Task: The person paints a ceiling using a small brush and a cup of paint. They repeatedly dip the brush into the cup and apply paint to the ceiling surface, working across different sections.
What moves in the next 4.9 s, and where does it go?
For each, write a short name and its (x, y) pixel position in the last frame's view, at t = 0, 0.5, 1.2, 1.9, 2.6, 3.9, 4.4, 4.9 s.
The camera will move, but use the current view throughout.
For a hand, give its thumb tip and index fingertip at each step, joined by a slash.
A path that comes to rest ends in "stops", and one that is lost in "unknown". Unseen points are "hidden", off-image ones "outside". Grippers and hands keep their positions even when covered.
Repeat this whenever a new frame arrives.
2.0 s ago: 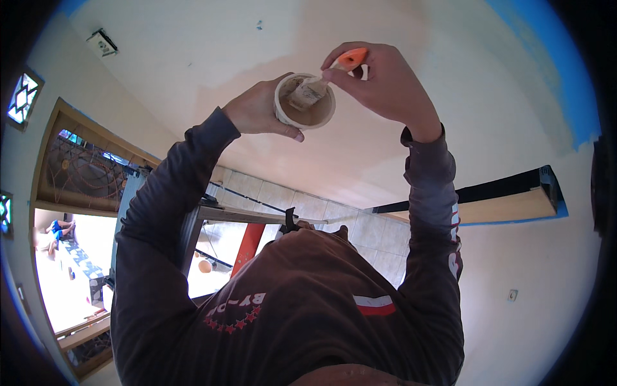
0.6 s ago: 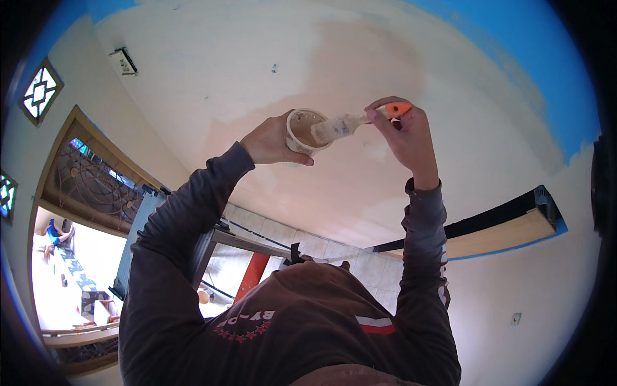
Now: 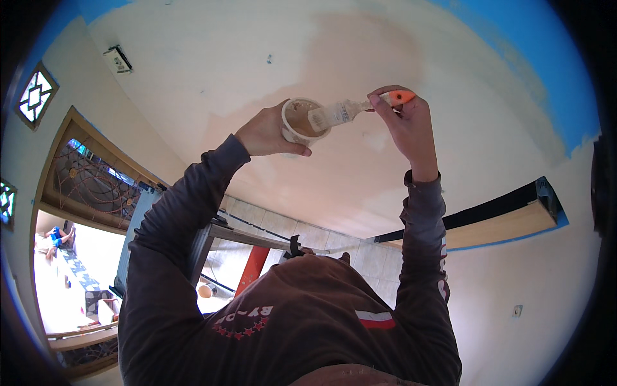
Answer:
plastic paint cup: (305, 122) (304, 120) (293, 100) (289, 99) (286, 101) (289, 105) (284, 103) (283, 103)
paintbrush with orange-tipped handle: (359, 107) (359, 109) (343, 76) (397, 22) (505, 50) (547, 121) (509, 74) outside
left hand: (308, 153)/(307, 110) (309, 151)/(308, 109) (309, 121)/(291, 85) (305, 119)/(289, 91) (302, 122)/(289, 93) (302, 126)/(294, 97) (295, 124)/(288, 99) (294, 124)/(289, 101)
right hand: (375, 97)/(373, 100) (378, 101)/(374, 101) (365, 69)/(362, 77) (413, 27)/(407, 29) (514, 60)/(514, 56) (554, 131)/(553, 128) (507, 74)/(513, 70) outside

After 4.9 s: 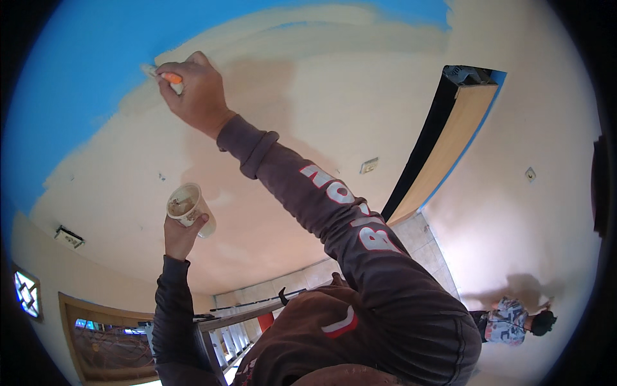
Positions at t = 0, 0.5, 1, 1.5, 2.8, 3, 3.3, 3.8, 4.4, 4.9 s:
paintbrush with orange-tipped handle: (160, 75) (377, 28) (275, 34) (226, 50) (250, 49) (316, 32) (418, 25) (453, 32) (463, 34) (466, 34)
right hand: (166, 81)/(165, 73) (381, 29)/(382, 26) (280, 38)/(281, 31) (230, 52)/(231, 48) (260, 55)/(261, 47) (322, 33)/(323, 28) (425, 30)/(424, 26) (451, 32)/(454, 31) (462, 34)/(464, 32) (467, 35)/(469, 34)

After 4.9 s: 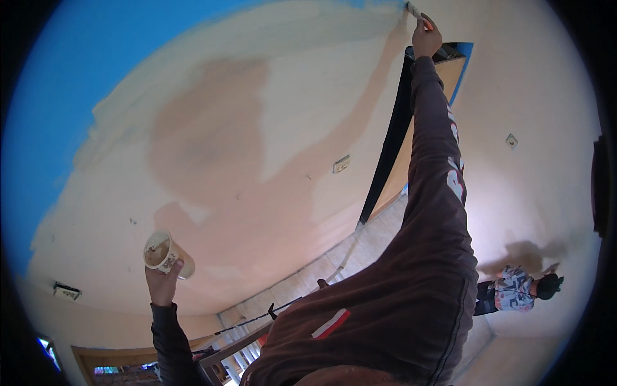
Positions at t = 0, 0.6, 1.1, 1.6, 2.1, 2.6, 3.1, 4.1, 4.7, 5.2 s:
paintbrush with orange-tipped handle: (418, 15) (401, 15) (321, 26) (300, 55) (99, 137) (242, 15) (391, 2) (365, 8) (419, 15) (360, 17)
right hand: (419, 17)/(421, 15) (403, 19)/(405, 14) (327, 35)/(329, 27) (315, 54)/(310, 49) (104, 135)/(108, 125) (253, 11)/(252, 7) (404, 4)/(402, 3) (373, 11)/(370, 6) (423, 17)/(423, 16) (369, 21)/(371, 15)

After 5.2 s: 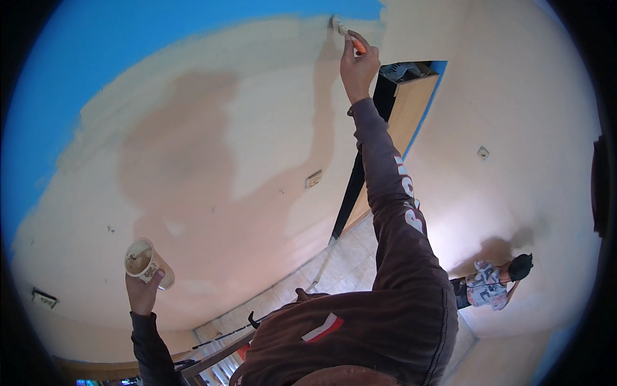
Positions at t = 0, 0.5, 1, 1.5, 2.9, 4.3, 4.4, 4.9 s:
plastic paint cup: (146, 262) (146, 262) (146, 261) (145, 262) (146, 261) (157, 247) (159, 243) (161, 253)
paintbrush with orange-tipped handle: (346, 34) (400, 37) (389, 33) (378, 30) (319, 43) (206, 172) (185, 179) (155, 209)
left hand: (161, 271)/(145, 254) (162, 271)/(147, 255) (161, 270)/(146, 255) (160, 272)/(144, 256) (161, 270)/(147, 254) (178, 263)/(153, 243) (180, 262)/(154, 242) (182, 274)/(153, 248)
right hand: (354, 38)/(357, 33) (406, 37)/(405, 37) (389, 36)/(392, 33) (389, 34)/(386, 31) (322, 50)/(325, 42) (225, 159)/(219, 161) (194, 158)/(191, 158) (152, 190)/(152, 186)

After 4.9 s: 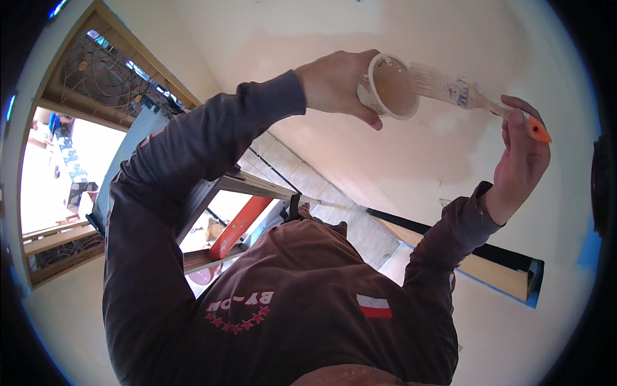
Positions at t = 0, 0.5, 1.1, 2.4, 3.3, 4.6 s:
paintbrush with orange-tipped handle: (479, 99) (413, 89) (410, 88) (446, 106) (452, 109) (462, 115)
left hand: (376, 126)/(387, 71) (372, 138)/(388, 80) (378, 135)/(392, 80) (377, 127)/(390, 72) (382, 121)/(386, 67) (388, 116)/(386, 63)
right hand: (513, 110)/(507, 100) (424, 100)/(418, 87) (417, 98)/(415, 84) (475, 110)/(461, 107) (479, 116)/(470, 113) (486, 129)/(479, 122)

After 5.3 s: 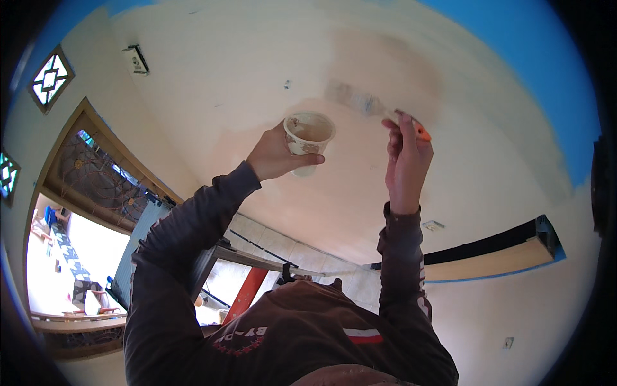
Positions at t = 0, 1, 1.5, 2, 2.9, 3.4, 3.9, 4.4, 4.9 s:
paintbrush with orange-tipped handle: (380, 109) (526, 85) (545, 114) outside (563, 163) (445, 32) (380, 10) (537, 125) (560, 140)
left hand: (321, 159)/(307, 123) (319, 160)/(310, 129) (319, 163)/(310, 130) (320, 164)/(311, 130) stops
right hand: (408, 114)/(398, 112) (536, 100)/(536, 94) (555, 133)/(552, 123) (370, 4)/(373, 0) (568, 178)/(567, 171) (453, 42)/(452, 32) (385, 20)/(389, 8) (541, 138)/(543, 128) (562, 157)/(563, 148)

